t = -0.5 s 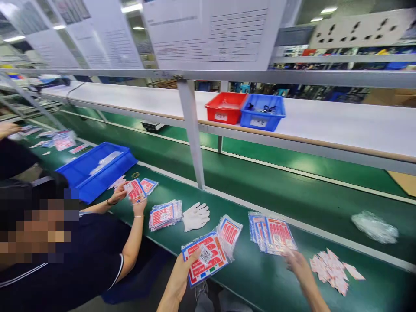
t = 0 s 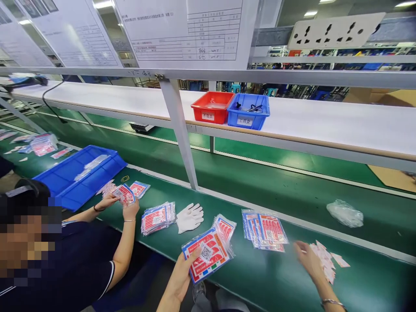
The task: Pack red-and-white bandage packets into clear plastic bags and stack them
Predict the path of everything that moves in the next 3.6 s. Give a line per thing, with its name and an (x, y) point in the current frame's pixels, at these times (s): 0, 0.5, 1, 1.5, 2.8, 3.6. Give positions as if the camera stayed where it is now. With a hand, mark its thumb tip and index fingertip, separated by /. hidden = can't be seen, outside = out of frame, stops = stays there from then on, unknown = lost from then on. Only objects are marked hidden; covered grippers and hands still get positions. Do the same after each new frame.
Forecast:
clear bag with red-and-blue sheets: (207, 255) (203, 260) (205, 267) (209, 268) (208, 270) (208, 272)
left hand: (203, 248)/(202, 245) (197, 253)/(202, 248) (201, 259)/(201, 264) (200, 269)/(200, 275) (202, 269)/(207, 270) (203, 270)/(207, 272)
right hand: (291, 238)/(293, 242) (220, 247)/(218, 250) (216, 260)/(218, 265) (213, 265)/(213, 262) (210, 268)/(212, 272) (212, 268)/(213, 270)

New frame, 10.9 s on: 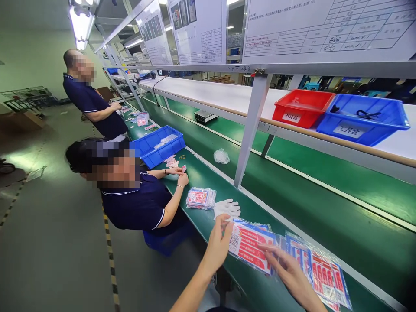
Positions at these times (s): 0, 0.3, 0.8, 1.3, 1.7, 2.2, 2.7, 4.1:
clear bag with red-and-blue sheets: (255, 246) (263, 255) (265, 265) (257, 262) (253, 256) (246, 251) (240, 248) (260, 244)
left hand: (233, 226)/(235, 222) (247, 242)/(254, 246) (258, 253)/(264, 261) (259, 262)/(254, 260) (254, 252)/(249, 258) (241, 241)/(244, 245) (236, 236)/(238, 239) (252, 236)/(252, 237)
right hand: (267, 255)/(259, 245) (278, 262)/(267, 255) (271, 261)/(262, 263) (262, 257)/(251, 263) (260, 255)/(246, 257) (250, 250)/(252, 253) (254, 255)/(251, 244) unknown

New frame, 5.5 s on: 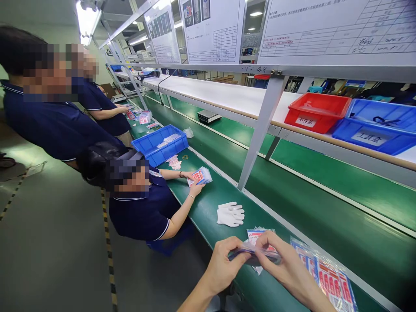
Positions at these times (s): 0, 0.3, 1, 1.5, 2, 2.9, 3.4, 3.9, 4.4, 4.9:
clear bag with red-and-blue sheets: (257, 253) (256, 258) (343, 305) (353, 303) stops
clear bag with red-and-blue sheets: hidden hidden hidden (264, 246) (266, 246) (263, 254) (255, 274) (264, 255) (253, 242) (267, 251)
left hand: (250, 254)/(251, 259) (254, 261)/(260, 261) (296, 275)/(295, 272) (260, 259)/(262, 256) (263, 263)/(264, 258) (264, 249)/(267, 253) (269, 284)/(260, 282) (254, 254)/(253, 263) (259, 250)/(258, 259) (242, 227)/(246, 234)
right hand: (257, 248)/(260, 256) (258, 258)/(260, 265) (346, 295)/(341, 294) (270, 248)/(273, 243) (274, 244)/(276, 246) (266, 266)/(263, 261) (265, 265)/(267, 276) (262, 263)/(266, 265) (264, 266)/(254, 257) (276, 265)/(267, 260)

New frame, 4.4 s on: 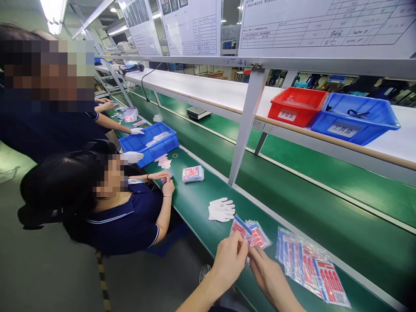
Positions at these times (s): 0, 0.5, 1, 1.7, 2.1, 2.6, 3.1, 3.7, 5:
clear bag with red-and-blue sheets: (240, 236) (253, 243) (255, 244) (247, 242) (242, 247) (252, 253) (258, 254) (250, 247) (249, 254)
left hand: (245, 242)/(244, 252) (229, 222)/(234, 229) (251, 242)/(249, 253) (242, 234)/(243, 236) (243, 243)/(244, 242) (245, 242)/(243, 245) (249, 243)/(248, 244) (236, 248)/(230, 223) (248, 257)/(252, 258)
right hand: (250, 257)/(241, 249) (261, 255)/(254, 252) (262, 253)/(251, 247) (250, 249)/(251, 245) (246, 249)/(244, 239) (278, 274)/(272, 267) (342, 300)/(339, 303) (254, 253)/(253, 260) (252, 254)/(255, 261)

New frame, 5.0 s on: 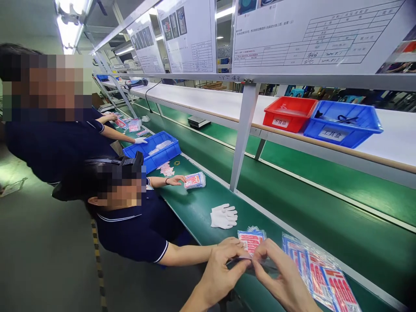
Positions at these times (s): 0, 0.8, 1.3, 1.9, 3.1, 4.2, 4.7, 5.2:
clear bag with red-and-blue sheets: (250, 257) (254, 269) (333, 275) (338, 286) stops
clear bag with red-and-blue sheets: hidden (258, 242) (258, 242) (259, 240) (251, 262) (253, 254) (248, 253) (247, 259)
left hand: (250, 261)/(254, 262) (243, 249)/(244, 254) (253, 278)/(250, 283) (246, 264)/(244, 272) (244, 260)/(241, 270) (243, 254)/(244, 254) (239, 246)/(241, 258) (241, 253)/(244, 258)
right hand: (254, 258)/(257, 266) (289, 280)/(288, 279) (325, 262)/(327, 265) (270, 241)/(270, 249) (258, 265)/(256, 264) (258, 265)/(249, 259) (255, 266)/(250, 264) (256, 266)/(251, 264)

